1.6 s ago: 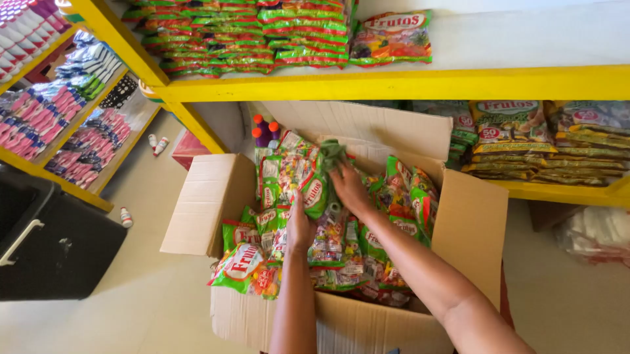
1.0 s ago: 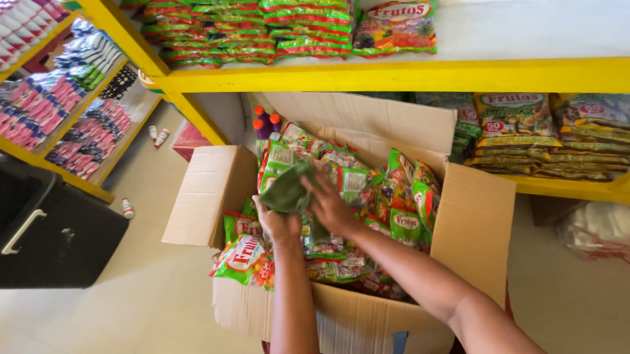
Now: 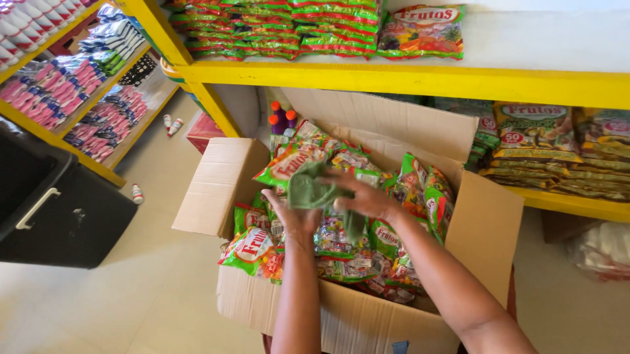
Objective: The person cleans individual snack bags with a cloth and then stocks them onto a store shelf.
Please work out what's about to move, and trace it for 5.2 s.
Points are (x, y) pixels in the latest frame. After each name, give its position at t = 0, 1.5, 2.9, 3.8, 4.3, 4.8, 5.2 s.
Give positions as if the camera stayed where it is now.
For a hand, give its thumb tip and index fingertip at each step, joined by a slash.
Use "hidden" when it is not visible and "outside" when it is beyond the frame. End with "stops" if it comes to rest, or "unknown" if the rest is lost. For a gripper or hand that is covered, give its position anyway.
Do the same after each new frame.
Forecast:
green cloth: (317, 192) (337, 150) (370, 187) (308, 177) (391, 200) (377, 162) (307, 181)
green Frutos candy bag: (293, 169) (335, 202) (348, 196) (330, 179) (335, 195) (318, 172) (295, 171)
left hand: (267, 190)/(306, 167) (303, 177)/(330, 169) (335, 180)/(338, 177) (304, 182)/(321, 172) (284, 176)/(310, 166) (300, 176)/(319, 167) (289, 179)/(303, 172)
right hand: (332, 211)/(318, 184) (344, 174)/(341, 171) (363, 156)/(372, 154) (322, 188)/(316, 167) (365, 189)/(357, 179) (392, 147)/(377, 147) (319, 188)/(311, 170)

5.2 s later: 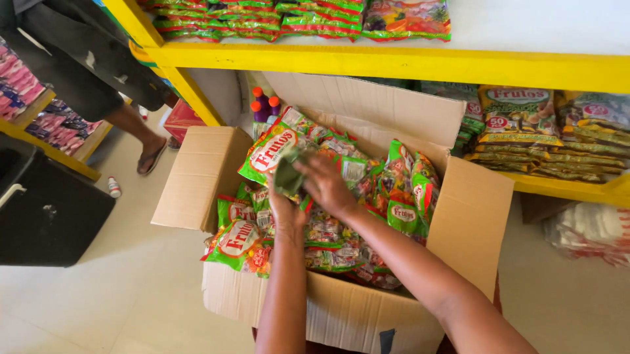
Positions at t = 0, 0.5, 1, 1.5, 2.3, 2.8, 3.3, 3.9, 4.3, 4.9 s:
green cloth: (289, 174) (341, 156) (294, 177) (366, 186) (334, 154) (306, 148) (361, 154) (284, 173) (286, 170) (366, 190)
green Frutos candy bag: (278, 162) (288, 162) (292, 155) (318, 167) (314, 184) (315, 193) (319, 171) (300, 173) (302, 171) (311, 174)
left hand: (272, 171)/(286, 164) (263, 173)/(284, 155) (282, 172)/(304, 163) (294, 171)/(304, 167) (283, 167)/(304, 163) (285, 173)/(305, 171) (262, 165)/(288, 155) (256, 171)/(300, 152) (261, 174)/(293, 161) (279, 178)/(292, 164)
right hand: (302, 180)/(294, 163) (338, 156)/(338, 145) (310, 175)/(300, 164) (342, 160)/(338, 157) (331, 155)/(331, 171) (314, 156)/(308, 141) (339, 157)/(336, 154) (287, 198)/(277, 183) (288, 189)/(279, 171) (345, 147)/(335, 147)

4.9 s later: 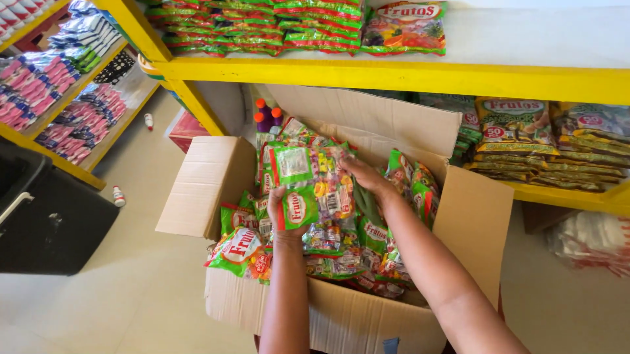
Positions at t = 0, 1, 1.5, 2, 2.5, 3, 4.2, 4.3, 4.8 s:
green cloth: (365, 200) (366, 198) (369, 192) (344, 181) (352, 163) (360, 140) (328, 148) stops
green Frutos candy bag: (311, 185) (317, 189) (322, 183) (315, 203) (317, 198) (311, 187) (334, 191) (334, 189) (325, 189)
left hand: (280, 188)/(293, 175) (281, 182)/(288, 179) (274, 182)/(276, 177) (284, 182)/(284, 179) (286, 180)/(284, 178) (282, 171)/(279, 170) (323, 167)/(321, 165) (321, 168)/(319, 166) (304, 170)/(303, 167)
right hand: (344, 158)/(334, 159) (349, 153)/(345, 160) (356, 150)/(349, 155) (343, 155)/(327, 154) (359, 129)/(360, 107) (364, 120)/(354, 123) (344, 141)/(341, 156) (344, 137)/(344, 156) (342, 142)/(331, 152)

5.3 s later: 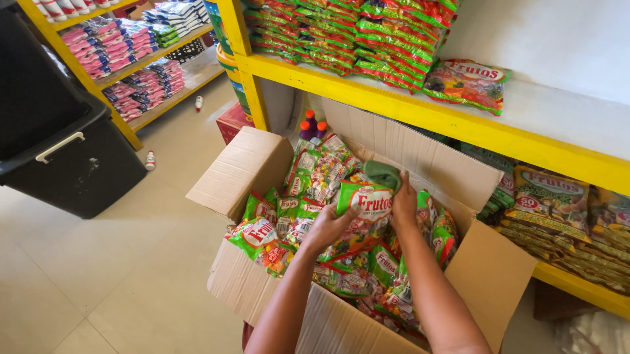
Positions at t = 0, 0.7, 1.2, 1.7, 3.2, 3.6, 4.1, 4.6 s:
green cloth: (384, 175) (399, 191) (378, 200) (375, 211) (375, 197) (384, 190) (383, 198) (396, 199)
green Frutos candy bag: (361, 216) (316, 176) (319, 180) (309, 183) (327, 174) (351, 180) (359, 178) (366, 183)
left hand: (361, 211)/(364, 209) (294, 181)/(306, 168) (294, 186)/(306, 173) (290, 190)/(301, 177) (307, 178)/(315, 170) (350, 187)/(351, 180) (347, 185)/(354, 179) (350, 188)/(355, 187)
right hand: (405, 171)/(388, 173) (424, 176)/(403, 161) (390, 178)/(377, 178) (389, 181)/(396, 178) (375, 177)/(351, 173) (387, 181)/(375, 181) (383, 179)/(372, 176) (401, 181)/(387, 176)

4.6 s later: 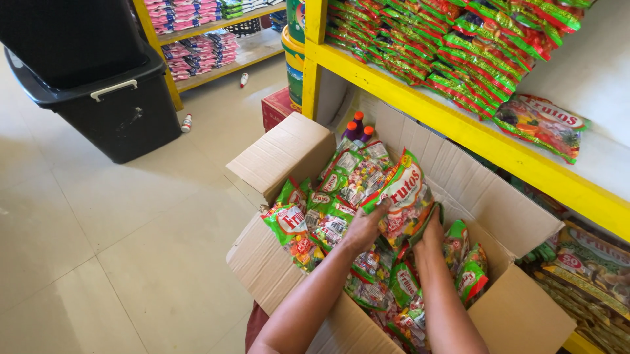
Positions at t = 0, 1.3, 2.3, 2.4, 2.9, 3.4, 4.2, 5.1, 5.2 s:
green cloth: (426, 222) (390, 221) (396, 227) (397, 226) (408, 228) (416, 226) (414, 230) (412, 224) (413, 222)
green Frutos candy bag: (402, 199) (356, 179) (369, 184) (370, 183) (377, 194) (383, 198) (381, 198) (379, 216) (380, 214)
left hand: (389, 201)/(392, 201) (336, 181)/(348, 172) (352, 185)/(363, 180) (353, 185)/(364, 181) (356, 190)/(366, 183) (360, 193)/(372, 191) (375, 204)/(379, 199) (369, 216)/(366, 209) (366, 209)/(364, 203)
right hand: (437, 205)/(423, 196) (391, 209)/(383, 207) (402, 205)/(392, 210) (405, 204)/(393, 210) (422, 208)/(404, 202) (424, 208)/(408, 210) (430, 208)/(422, 203) (399, 219)/(397, 212) (394, 218)/(393, 211)

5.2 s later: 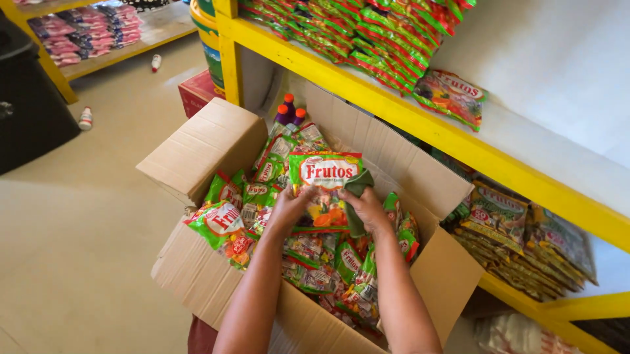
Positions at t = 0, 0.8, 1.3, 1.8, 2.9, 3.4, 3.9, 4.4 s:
green cloth: (357, 195) (363, 186) (347, 183) (327, 179) (337, 172) (353, 194) (369, 179) (336, 176)
green Frutos candy bag: (326, 191) (330, 185) (301, 182) (305, 180) (311, 180) (320, 192) (329, 199) (307, 185)
left hand: (313, 187)/(309, 181) (280, 175)/(289, 176) (275, 177)/(300, 170) (289, 172)/(313, 169) (289, 168)/(316, 167) (291, 172)/(317, 169) (313, 181)/(330, 184) (287, 168)/(314, 172)
right hand: (340, 193)/(339, 187) (347, 179)/(345, 169) (367, 165)/(343, 160) (327, 186)/(319, 174) (314, 178)/(305, 177) (352, 160)/(342, 174) (353, 169)/(349, 169) (341, 176)/(330, 165)

